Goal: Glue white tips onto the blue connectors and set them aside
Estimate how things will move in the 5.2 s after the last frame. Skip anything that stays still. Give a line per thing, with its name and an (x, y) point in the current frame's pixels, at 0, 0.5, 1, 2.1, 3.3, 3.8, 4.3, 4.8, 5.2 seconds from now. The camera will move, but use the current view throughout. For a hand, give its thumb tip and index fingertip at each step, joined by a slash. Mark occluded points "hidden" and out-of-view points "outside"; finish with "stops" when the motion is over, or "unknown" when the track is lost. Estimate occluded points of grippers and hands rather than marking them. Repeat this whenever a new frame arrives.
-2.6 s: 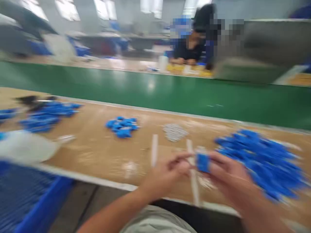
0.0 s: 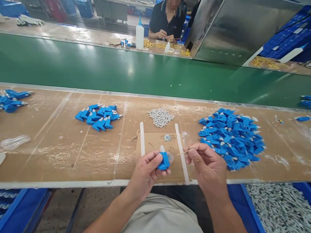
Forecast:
blue connector with white tip: (164, 160) (168, 164) (168, 164) (147, 165) (147, 165) (155, 150) (170, 156) (158, 158) (166, 155)
thin wooden glue stick: (181, 153) (176, 157) (174, 157) hidden hidden hidden hidden hidden hidden
small grey-white plastic piece: hidden hidden hidden hidden (146, 111) (168, 136) (171, 141) (173, 146) (175, 151)
left hand: (163, 154)/(168, 158) (167, 157)/(173, 164) (166, 157)/(171, 165) (141, 155)/(148, 160) (141, 155)/(146, 160) (152, 143)/(158, 147) (160, 155)/(167, 160) (155, 153)/(162, 160) (164, 149)/(169, 151)
right hand: (190, 151)/(188, 150) (185, 158)/(183, 158) (181, 160)/(179, 161) (155, 123)/(153, 127) (147, 110)/(148, 114) (169, 135)/(167, 134) unknown

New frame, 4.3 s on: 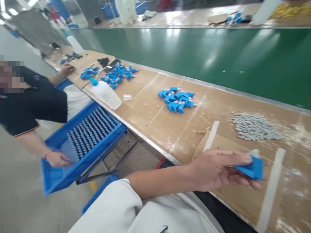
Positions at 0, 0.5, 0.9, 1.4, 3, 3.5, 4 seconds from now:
blue connector with white tip: (253, 167) (235, 159) (249, 163) (247, 164) (157, 88) hidden hidden
small grey-white plastic piece: (282, 151) (283, 159) (284, 166) (270, 164) hidden hidden hidden
left hand: (247, 157)/(250, 168) (248, 150)/(247, 163) (265, 153)/(267, 160) (265, 155)/(264, 163) (153, 68)/(150, 70) unknown

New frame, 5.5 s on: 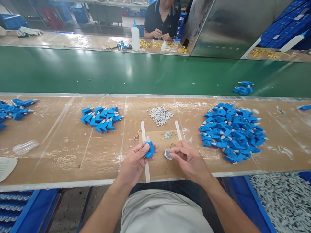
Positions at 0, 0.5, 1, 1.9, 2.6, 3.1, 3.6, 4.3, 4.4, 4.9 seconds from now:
blue connector with white tip: (149, 150) (163, 153) (164, 156) (161, 158) (141, 155) (141, 161) (145, 157) (162, 152) (160, 153) (160, 159)
thin wooden glue stick: (170, 152) (180, 147) (171, 149) (176, 146) (165, 131) hidden hidden hidden hidden hidden
small grey-white plastic piece: hidden hidden hidden hidden hidden hidden hidden (167, 144) (168, 146) (166, 151)
left hand: (150, 144)/(156, 144) (162, 147)/(170, 150) (164, 150)/(169, 159) (160, 154)/(168, 155) (140, 152)/(147, 151) (138, 155)/(146, 157) (139, 155)/(149, 155) (160, 146)/(163, 144) (159, 145)/(162, 149) (162, 150)/(163, 157)
right hand: (172, 153)/(168, 153) (188, 144)/(188, 144) (178, 150)/(177, 149) (182, 150)/(181, 150) (168, 131)/(168, 133) (157, 128)/(158, 132) (151, 125)/(158, 129) (169, 143)/(168, 148) (170, 144)/(169, 148) (172, 152)/(168, 156)

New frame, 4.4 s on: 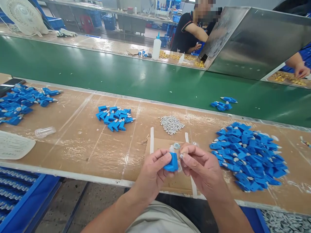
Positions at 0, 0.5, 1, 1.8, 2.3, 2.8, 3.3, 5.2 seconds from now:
blue connector with white tip: (172, 162) (170, 168) (171, 169) (178, 172) (131, 140) (101, 111) hidden hidden
small heap of blue connectors: (115, 118) (115, 118) (115, 118) (115, 118) (115, 118) (115, 118) (115, 128) (125, 73)
left hand: (172, 154)/(174, 158) (173, 159)/(174, 166) (174, 162)/(173, 167) (182, 164)/(178, 171) (133, 133)/(131, 135) (105, 106)/(103, 106) (114, 148)/(108, 113) (174, 98)/(166, 89)
right hand: (184, 155)/(182, 158) (184, 163)/(180, 167) (185, 169)/(178, 170) (187, 170)/(176, 160) (207, 186)/(196, 169) unknown

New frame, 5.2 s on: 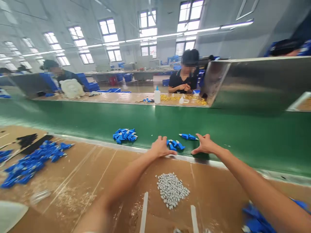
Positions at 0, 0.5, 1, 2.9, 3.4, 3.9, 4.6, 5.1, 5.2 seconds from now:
left hand: (178, 152)/(169, 140) (186, 145)/(175, 137) (177, 142)/(173, 138) unknown
right hand: (192, 152)/(197, 135) (180, 142)/(178, 136) (174, 142)/(173, 140) unknown

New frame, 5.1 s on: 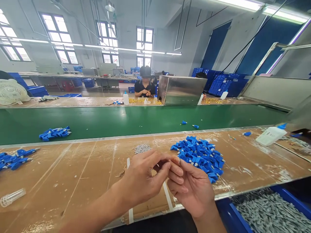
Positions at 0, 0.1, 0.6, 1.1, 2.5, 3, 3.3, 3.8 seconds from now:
blue connector with white tip: (196, 126) (196, 126) (196, 126) (196, 126) (177, 124) hidden hidden hidden
blue connector with white tip: (184, 122) (184, 122) (184, 122) (184, 122) (184, 122) (153, 104) (157, 103) (184, 128)
left hand: (169, 167)/(175, 162) (171, 168)/(177, 162) (166, 165)/(173, 167) (169, 168)/(173, 167) (136, 147)/(135, 150) (136, 143)/(136, 147) (135, 152)/(134, 157) (141, 159)/(140, 164)
right hand: (179, 160)/(177, 163) (179, 160)/(177, 163) (174, 164)/(174, 167) (173, 167)/(172, 170) (175, 124)/(178, 123) (163, 124)/(165, 123) (167, 125)/(167, 124) (192, 138)/(193, 138)

